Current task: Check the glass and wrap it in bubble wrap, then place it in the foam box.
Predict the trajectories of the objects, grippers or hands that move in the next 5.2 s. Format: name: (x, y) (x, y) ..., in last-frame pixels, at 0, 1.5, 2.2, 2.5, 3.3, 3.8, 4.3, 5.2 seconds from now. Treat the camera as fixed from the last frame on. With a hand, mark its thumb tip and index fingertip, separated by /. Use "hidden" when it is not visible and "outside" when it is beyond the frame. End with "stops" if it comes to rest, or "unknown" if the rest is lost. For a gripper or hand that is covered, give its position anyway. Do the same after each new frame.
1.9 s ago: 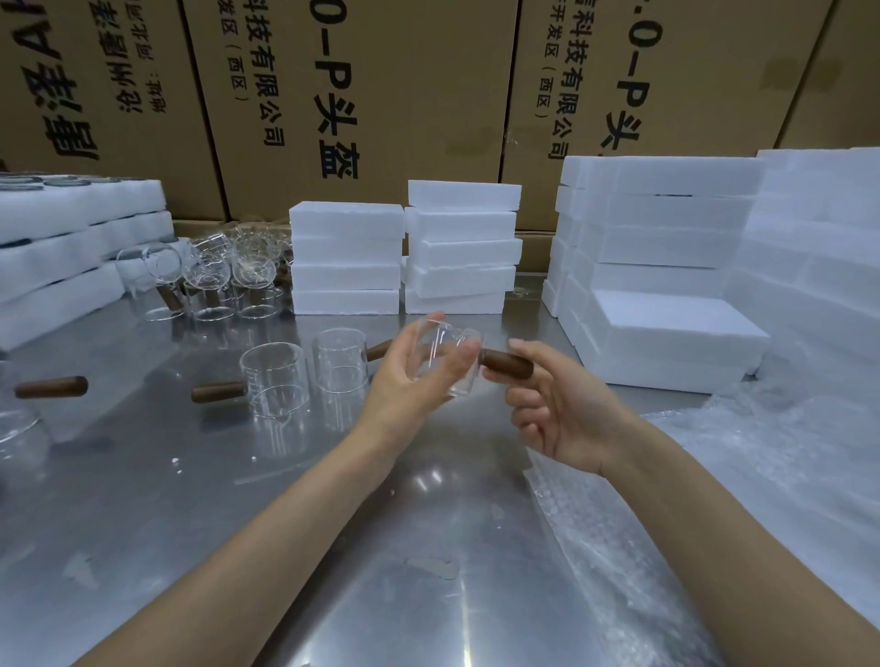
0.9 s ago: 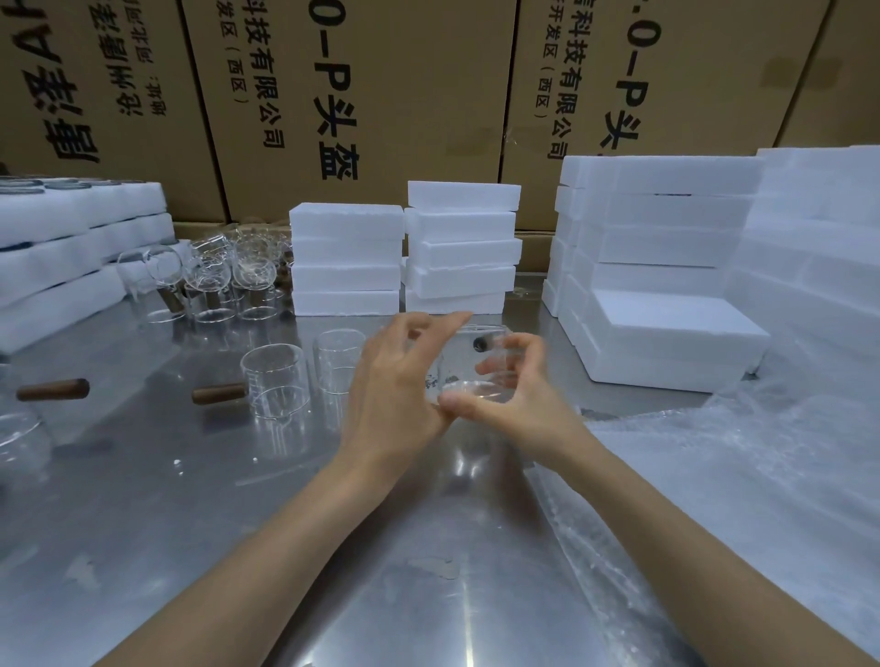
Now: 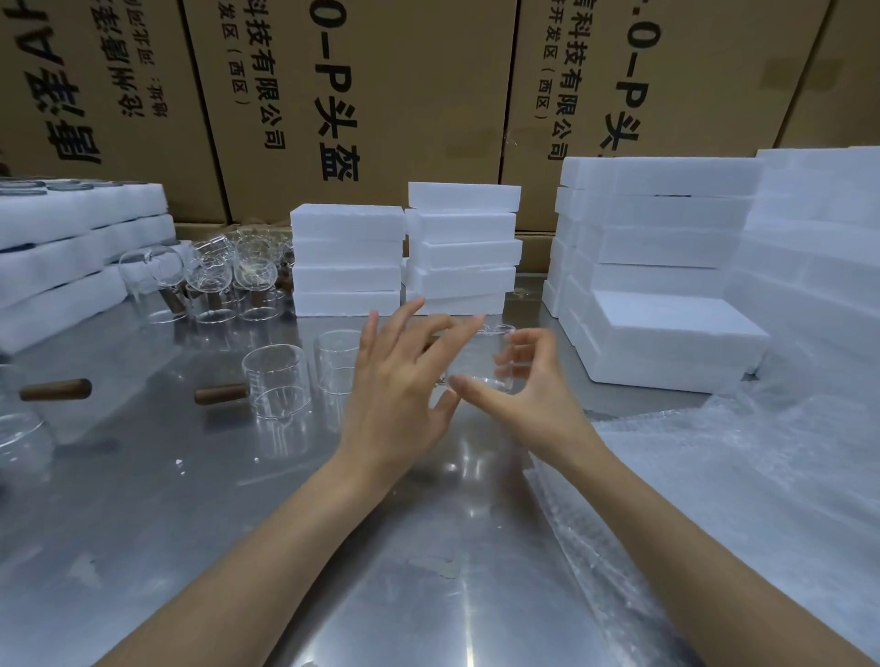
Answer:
glass cup with wooden handle: (481, 358) (460, 349) (474, 396) (473, 399) (473, 399) (473, 399) (473, 399) (520, 356)
bubble wrap bag: (646, 536) (646, 536) (646, 536) (646, 536) (682, 516) (637, 452) (582, 339) (442, 283)
left hand: (452, 383)/(468, 310) (461, 350)/(454, 330) (493, 415)/(462, 369) (496, 392)/(450, 336) (464, 360)/(450, 336) (572, 461)/(577, 363) (413, 274)/(436, 248) (382, 201)/(374, 211)
right hand: (446, 377)/(500, 331) (472, 350)/(469, 343) (536, 368)/(533, 379) (549, 344)/(548, 346) (635, 463)/(667, 470) (621, 370)/(658, 404) (642, 296)/(631, 334) (565, 358)/(559, 382)

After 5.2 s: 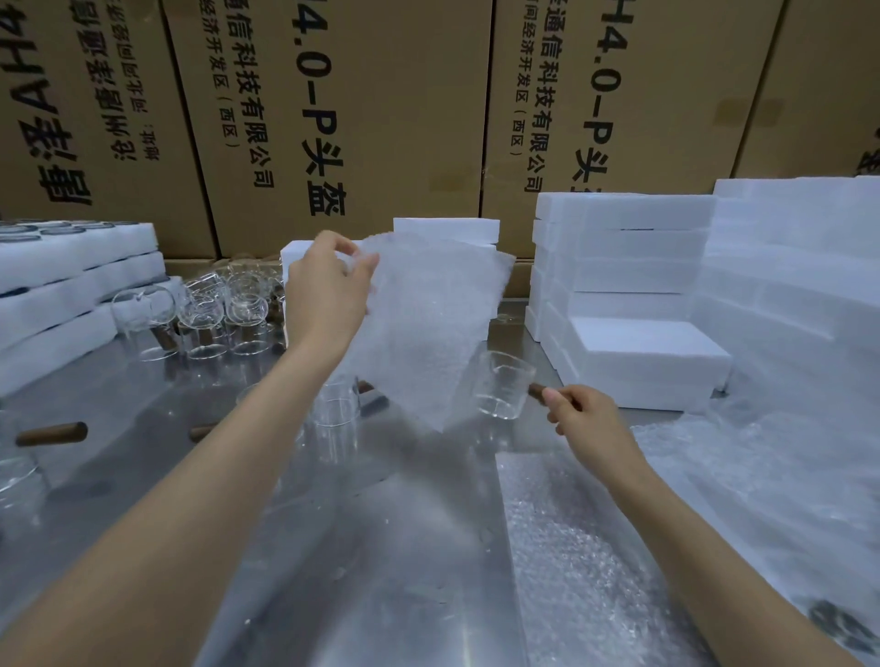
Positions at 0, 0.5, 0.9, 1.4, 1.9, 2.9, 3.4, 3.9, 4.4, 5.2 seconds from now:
glass cup with wooden handle: (502, 385) (556, 340) (547, 344) (549, 342) (528, 340) (492, 368) (480, 388) (489, 371) (498, 355) (494, 371)
bubble wrap bag: (426, 323) (456, 391) (469, 422) (487, 427) (478, 416) (478, 421) (486, 381) (435, 379) (523, 386) (538, 395)
left hand: (370, 246)/(362, 254) (384, 433)/(428, 418) (432, 470)/(429, 475) (469, 443)/(482, 420) (483, 462)/(479, 459) (456, 425)/(458, 429) (454, 348)/(458, 359) (555, 343)/(570, 341) (413, 310)/(445, 304) (482, 404)/(487, 311)
right hand: (544, 384)/(540, 407) (595, 361)/(579, 375) (594, 362)/(579, 377) (597, 361)/(581, 372) (579, 358)/(562, 369) (543, 371)/(530, 385) (530, 385)/(521, 384) (534, 396)/(527, 395) (553, 419)/(555, 408) (550, 400)/(535, 402)

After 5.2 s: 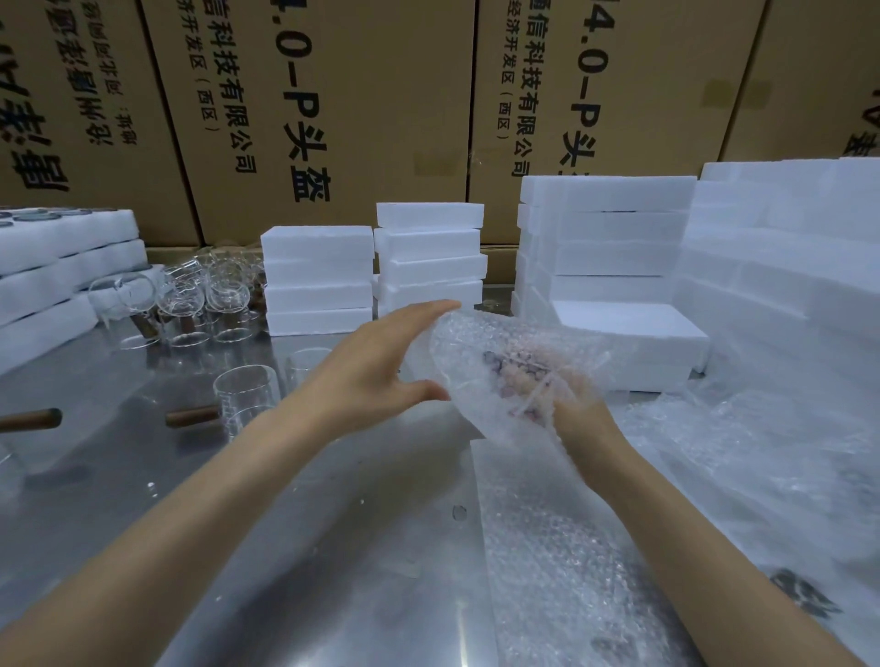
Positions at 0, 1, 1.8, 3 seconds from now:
glass cup with wooden handle: (465, 351) (466, 434) (460, 433) (467, 454)
bubble wrap bag: (509, 374) (500, 392) (446, 410) (467, 444)
left hand: (456, 385)/(461, 292) (487, 456)/(476, 389) (488, 423)/(503, 394) (489, 453)/(459, 456)
right hand: (525, 381)/(510, 383) (537, 381)/(554, 406) (509, 426)/(454, 400) (503, 425)/(446, 411)

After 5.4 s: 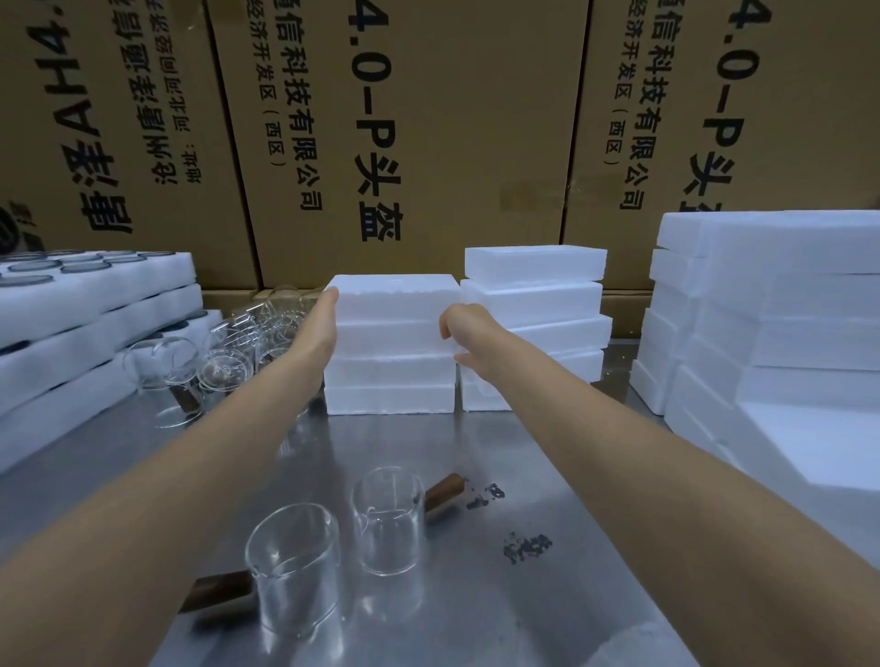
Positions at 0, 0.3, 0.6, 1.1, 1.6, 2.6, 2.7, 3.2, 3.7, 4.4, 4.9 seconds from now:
glass cup with wooden handle: hidden outside outside outside outside outside (653, 620) (549, 478) (558, 491) hidden hidden
bubble wrap bag: (635, 649) (635, 649) (635, 649) (635, 649) (635, 649) outside (640, 610) (549, 473) (557, 487) hidden hidden
white foam box lid: hidden (403, 253) (562, 312) (652, 493) (678, 503) (491, 365) (487, 365) (515, 374) (588, 391) (658, 493) (654, 495)
white foam box base: hidden (399, 307) (590, 407) (741, 636) outside outside outside outside outside (770, 645) (724, 617)

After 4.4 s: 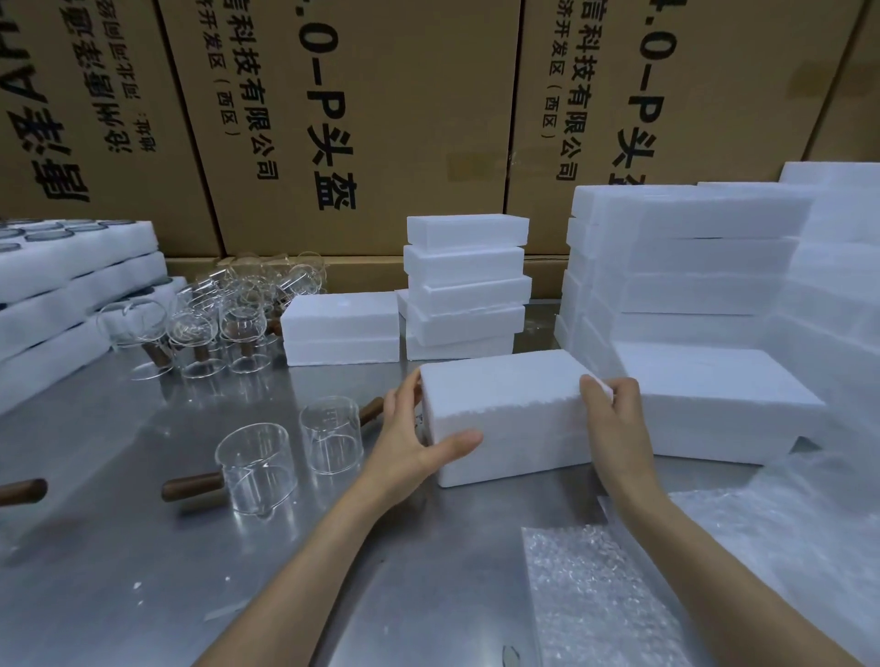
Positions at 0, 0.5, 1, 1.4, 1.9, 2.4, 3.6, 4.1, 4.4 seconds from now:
white foam box lid: (512, 396) (512, 399) (550, 330) (716, 309) (725, 325) (743, 329) stops
white foam box base: (520, 454) (519, 455) (558, 402) (723, 368) (726, 379) (737, 381) stops
glass cup with wooden handle: (331, 435) (331, 435) (331, 435) (331, 435) (331, 435) (331, 435) (441, 439) (471, 457) (463, 459)
left hand: (484, 442)/(434, 365) (496, 447)/(452, 371) (449, 315)/(451, 303) (628, 288)/(626, 297) (645, 299)/(639, 312) (590, 357)/(533, 328) (424, 393)/(440, 426) (411, 406)/(467, 446) (420, 413)/(452, 412)
right hand: (589, 376)/(589, 394) (577, 384)/(585, 372) (633, 312)/(644, 301) (803, 286)/(801, 284) (804, 304)/(809, 295) (816, 260)/(870, 244) (497, 388)/(470, 400) (502, 409)/(518, 445) (510, 412)/(518, 444)

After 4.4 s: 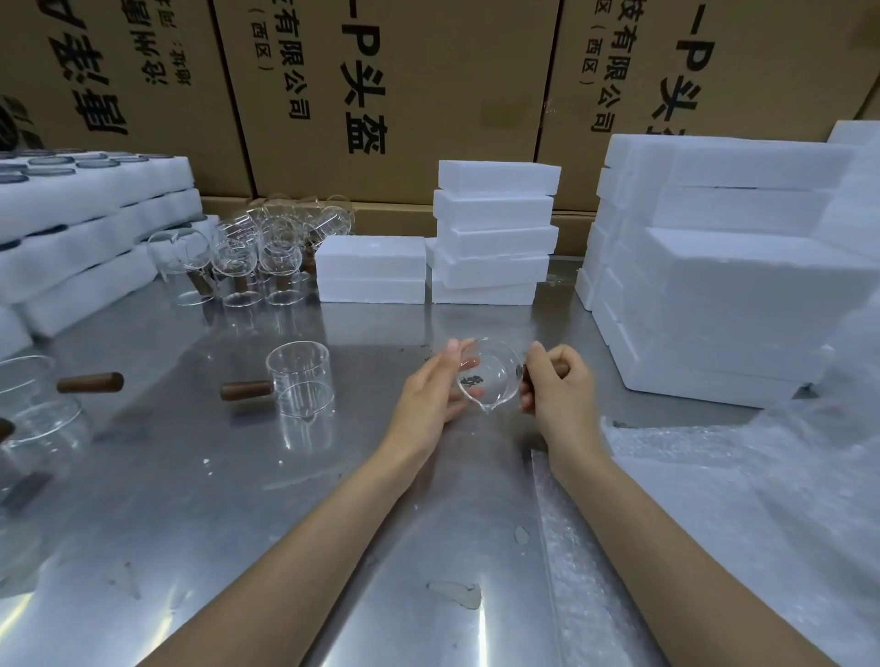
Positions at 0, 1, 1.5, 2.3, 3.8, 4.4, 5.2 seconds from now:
glass cup with wooden handle: (490, 373) (502, 373) (501, 374) (501, 377) (492, 372) (517, 361) (491, 372)
left hand: (450, 335)/(479, 337) (515, 401)/(492, 342) (490, 356)/(491, 342) (532, 411)/(497, 333) (528, 394)/(482, 319) (488, 343)/(507, 322) (481, 344)/(492, 334)
right hand: (532, 343)/(537, 370) (539, 358)/(550, 375) (535, 353)/(548, 373) (541, 354)/(546, 378) (517, 372)/(534, 395) (521, 376)/(524, 400) (531, 341)/(514, 390)

